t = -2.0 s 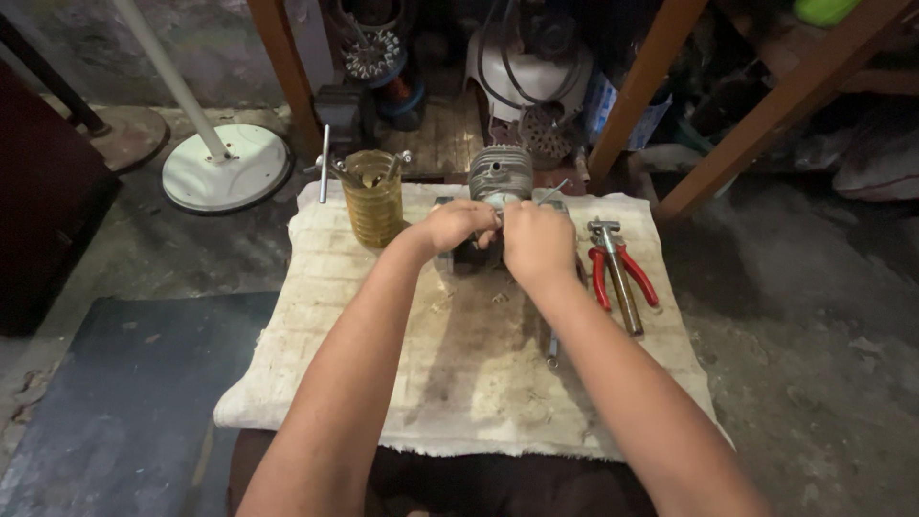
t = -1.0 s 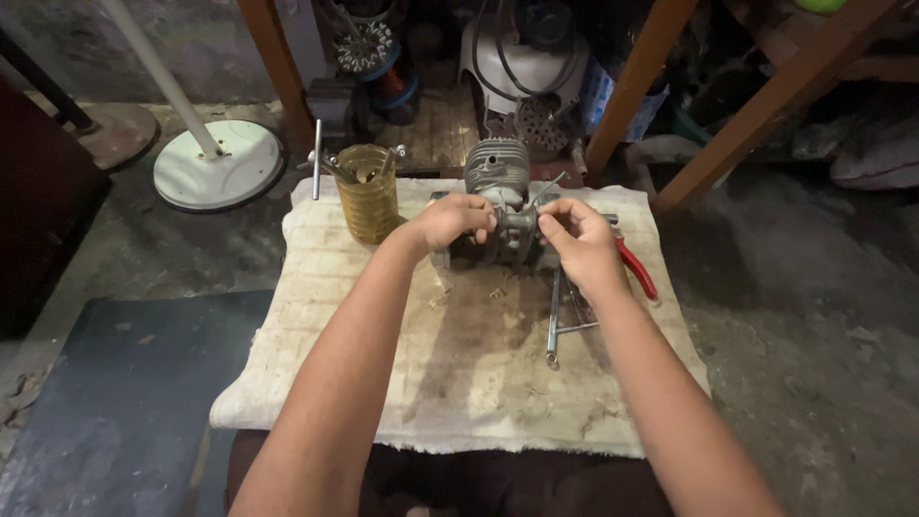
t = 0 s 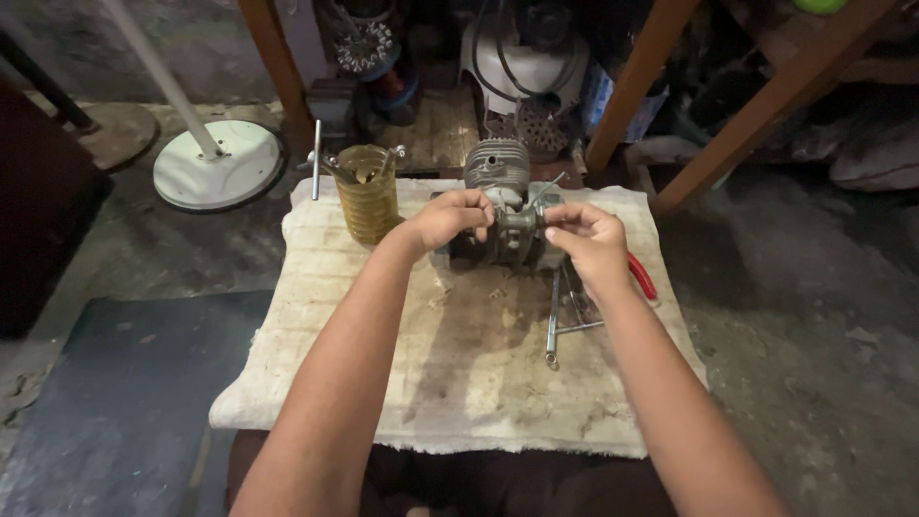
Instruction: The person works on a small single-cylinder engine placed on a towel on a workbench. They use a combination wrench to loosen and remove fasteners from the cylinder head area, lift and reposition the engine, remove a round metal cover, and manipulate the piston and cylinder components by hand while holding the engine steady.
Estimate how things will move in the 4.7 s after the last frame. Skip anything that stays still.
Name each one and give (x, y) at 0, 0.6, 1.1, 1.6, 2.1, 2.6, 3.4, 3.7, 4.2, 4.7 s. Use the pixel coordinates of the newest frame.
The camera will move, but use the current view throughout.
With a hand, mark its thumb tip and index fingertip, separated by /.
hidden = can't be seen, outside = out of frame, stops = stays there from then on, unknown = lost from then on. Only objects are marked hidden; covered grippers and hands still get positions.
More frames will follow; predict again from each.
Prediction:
silver ring wrench: (553, 313) (553, 313) (553, 313) (553, 313) (554, 315) (629, 251) (598, 200) (567, 168) (500, 193) (500, 228)
left hand: (486, 220)/(488, 221) (495, 211)/(490, 220) (488, 204)/(486, 213) (487, 212)/(485, 206) (486, 217)/(491, 208) (489, 217)/(494, 209) (488, 219)/(493, 211) (488, 219)/(493, 210) (492, 223)/(494, 216) (485, 244)/(491, 232)
right hand: (548, 228)/(549, 211) (553, 212)/(555, 190) (527, 192)/(530, 180) (592, 273)/(569, 261) (567, 315)/(551, 306) (650, 248)/(633, 245) (608, 231)/(608, 194) (548, 177)/(553, 175) (498, 196)/(506, 199) (505, 229)/(507, 215)

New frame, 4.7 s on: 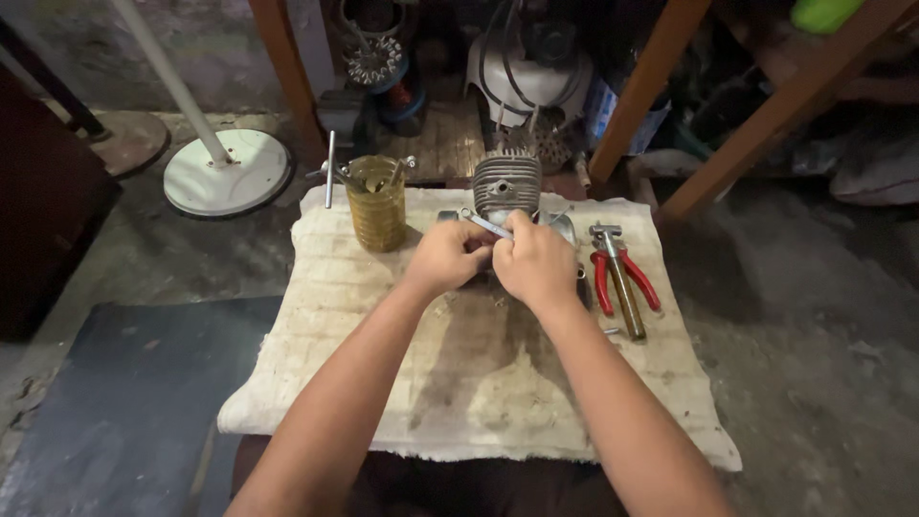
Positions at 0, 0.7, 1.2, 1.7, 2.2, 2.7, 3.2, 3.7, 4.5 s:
small single-cylinder engine: (507, 220) (512, 237) (514, 238) (511, 235) (510, 237) (513, 240) (515, 244) stops
silver ring wrench: (510, 237) (512, 283) (560, 260) (552, 254) (537, 268) (556, 259) (573, 191) (556, 154) (556, 153)
left hand: (490, 253)/(495, 242) (485, 220)/(465, 207) (484, 204)/(473, 214) (488, 203)/(473, 216) (488, 212)/(473, 223) (488, 218)/(473, 225) (489, 225)/(475, 231) (489, 224)/(464, 219) (497, 237)/(497, 162)
right hand: (509, 238)/(511, 225) (509, 283)/(508, 277) (540, 240)/(530, 230) (535, 216)/(527, 236) (525, 224)/(517, 241) (535, 233)/(537, 246) (554, 179)/(552, 198) (532, 140)/(533, 129) (536, 143)/(537, 130)

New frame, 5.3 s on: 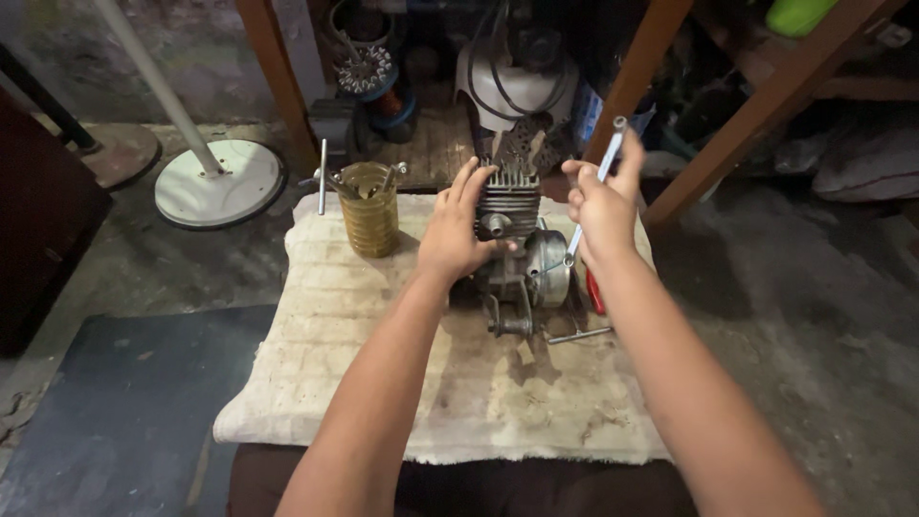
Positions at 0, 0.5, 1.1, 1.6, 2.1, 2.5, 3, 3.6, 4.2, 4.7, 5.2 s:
silver ring wrench: (596, 190) (587, 200) (579, 215) (558, 227) (585, 245) (586, 250) (580, 260) (583, 240) (565, 246) (555, 257) (559, 254)
left hand: (511, 252)/(491, 166) (527, 251)/(484, 164) (528, 262)/(486, 164) (517, 252)/(485, 165) (513, 254)/(482, 164) (519, 260)/(484, 166) (516, 250)/(482, 163) stops
right hand: (585, 168)/(616, 129) (592, 168)/(605, 169) (591, 180)/(593, 183) (566, 216)/(578, 214) (603, 238)/(618, 235) (604, 248)/(628, 250) (581, 264)/(580, 251) (569, 231)/(571, 244) (542, 231)/(550, 235) (524, 233)/(532, 244) (537, 239)/(543, 259)

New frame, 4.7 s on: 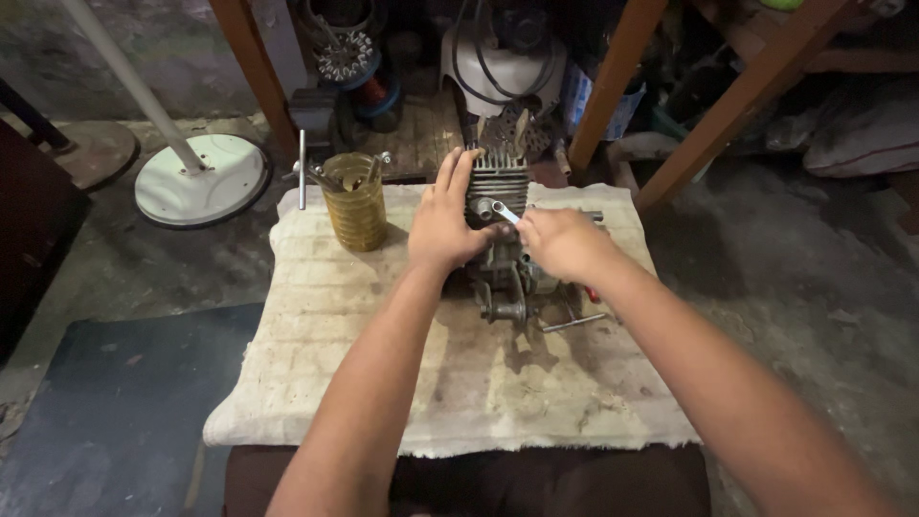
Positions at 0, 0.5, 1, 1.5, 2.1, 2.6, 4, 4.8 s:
silver ring wrench: (547, 244) (552, 240) (561, 211) (564, 202) (600, 179) (537, 174) (555, 243) (566, 217)
left hand: (504, 233)/(470, 146) (503, 234)/(474, 148) (502, 235)/(473, 149) (504, 234)/(475, 151) (498, 226)/(475, 150) (494, 224)/(446, 142) (502, 232)/(444, 160) (498, 242)/(446, 160)
right hand: (515, 220)/(524, 231) (529, 226)/(536, 246) (529, 211)/(536, 228) (541, 197)/(536, 199) (590, 175)/(573, 147) (529, 186)/(524, 201) (518, 212)/(533, 241) (516, 209)/(539, 230)

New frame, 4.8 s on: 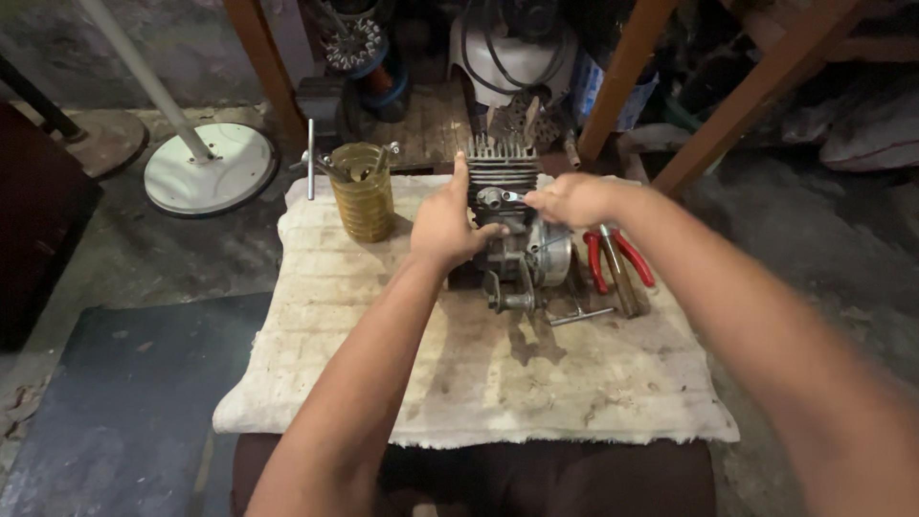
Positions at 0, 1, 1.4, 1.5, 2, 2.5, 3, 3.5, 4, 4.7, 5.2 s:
silver ring wrench: (574, 210) (584, 186) (575, 203) (568, 217) (567, 124) (554, 138) (551, 137) (553, 136) (551, 129) (477, 173) (488, 116)
left hand: (506, 234)/(454, 151) (510, 237)/(453, 155) (510, 233)/(453, 154) (507, 232)/(453, 153) (506, 216)/(454, 156) (485, 222)/(495, 207) (489, 214)/(486, 207) (469, 227)/(452, 213) (459, 223)/(456, 226) (464, 218)/(465, 219) (462, 220)/(457, 223)
right hand: (525, 200)/(547, 222) (526, 197)/(546, 193) (520, 201)/(542, 213) (515, 202)/(539, 229) (537, 119)/(539, 101) (534, 113)/(523, 113) (531, 111)/(522, 110) (533, 112)/(523, 111) (552, 112)/(542, 99) (496, 139)/(487, 101) (473, 151)/(472, 149)

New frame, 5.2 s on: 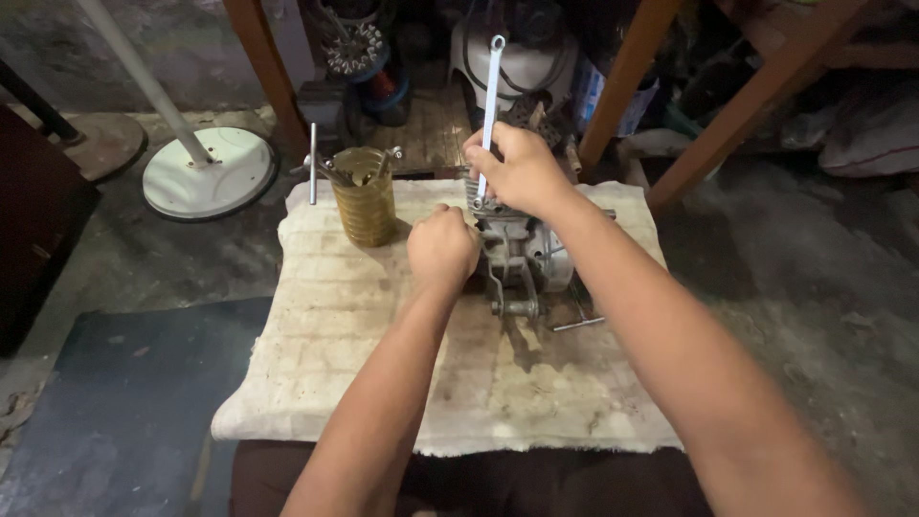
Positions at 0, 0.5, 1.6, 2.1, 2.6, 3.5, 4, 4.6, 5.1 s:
silver ring wrench: (490, 121) (470, 130) (432, 153) (426, 162) (429, 184) (442, 140) (439, 155) (425, 169) (419, 177)
left hand: (463, 225)/(458, 228) (463, 224)/(460, 227) (473, 203)/(462, 231) (476, 210)/(457, 230) (483, 224)/(462, 230) (455, 241)/(465, 205) (454, 244)/(476, 204) (452, 249)/(482, 212) (451, 245)/(485, 202)
right hand: (474, 156)/(473, 154) (463, 173)/(460, 156) (450, 171)/(437, 157) (450, 182)/(437, 165) (478, 199)/(463, 192) (466, 175)/(462, 158) (465, 179)/(456, 168) (459, 189)/(450, 179) (502, 109)/(511, 84)

